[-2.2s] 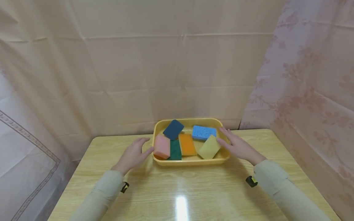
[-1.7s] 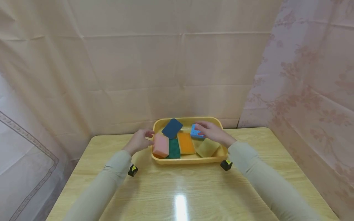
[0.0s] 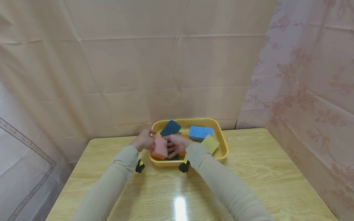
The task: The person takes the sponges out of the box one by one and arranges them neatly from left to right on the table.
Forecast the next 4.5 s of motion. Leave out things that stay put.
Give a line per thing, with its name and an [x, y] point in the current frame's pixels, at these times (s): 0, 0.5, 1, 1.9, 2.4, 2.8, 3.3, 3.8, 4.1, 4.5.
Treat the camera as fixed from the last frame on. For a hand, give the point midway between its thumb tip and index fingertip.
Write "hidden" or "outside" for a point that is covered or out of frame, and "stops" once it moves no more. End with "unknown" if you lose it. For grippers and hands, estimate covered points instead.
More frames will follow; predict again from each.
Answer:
pink sponge: [160, 148] [160, 146] [161, 140] [164, 136] [164, 138] [164, 140] [162, 147] [149, 153] [140, 159] [132, 164]
left hand: [156, 138] [157, 138] [156, 135] [157, 135] [158, 136] [158, 138] [156, 143] [144, 149] [135, 156] [127, 162]
right hand: [164, 139] [164, 136] [166, 132] [170, 132] [170, 133] [169, 138] [167, 144] [155, 151] [147, 157] [137, 164]

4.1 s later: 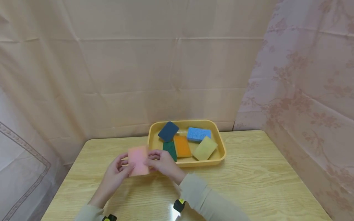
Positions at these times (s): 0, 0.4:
pink sponge: [138, 161] [129, 165]
left hand: [133, 157] [124, 163]
right hand: [145, 159] [135, 166]

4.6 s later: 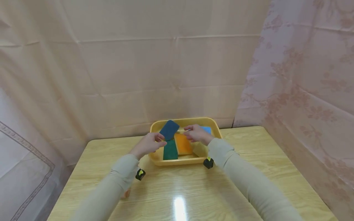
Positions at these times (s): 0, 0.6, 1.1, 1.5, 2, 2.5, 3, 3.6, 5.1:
left hand: [166, 141] [174, 140] [176, 141] stops
right hand: [184, 131] [187, 132] [187, 137] [187, 139] stops

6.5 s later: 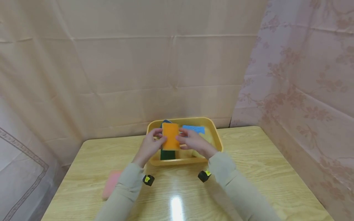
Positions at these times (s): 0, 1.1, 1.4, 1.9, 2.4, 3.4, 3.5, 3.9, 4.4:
orange sponge: [170, 136] [140, 158] [138, 163] [137, 171] [136, 179] [139, 182] stops
left hand: [166, 133] [134, 156] [132, 161] [130, 168] [129, 176] [132, 179] [133, 179] [133, 181] [132, 182]
right hand: [177, 133] [149, 154] [147, 159] [147, 167] [147, 178] [149, 184] stops

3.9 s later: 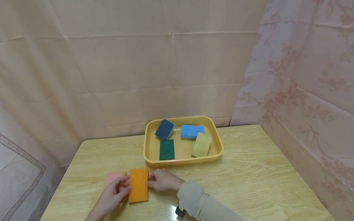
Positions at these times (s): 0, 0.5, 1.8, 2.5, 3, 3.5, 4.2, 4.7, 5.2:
left hand: [131, 182] [131, 183] [130, 183] [131, 183] [132, 178] [145, 160] [156, 144] [161, 137] [161, 132]
right hand: [148, 185] [148, 185] [149, 185] [149, 185] [151, 179] [160, 158] [170, 140] [173, 136] [173, 133]

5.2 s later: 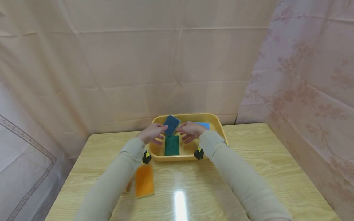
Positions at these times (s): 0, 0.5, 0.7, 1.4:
right hand: [178, 129] [180, 131] [179, 133] [179, 137]

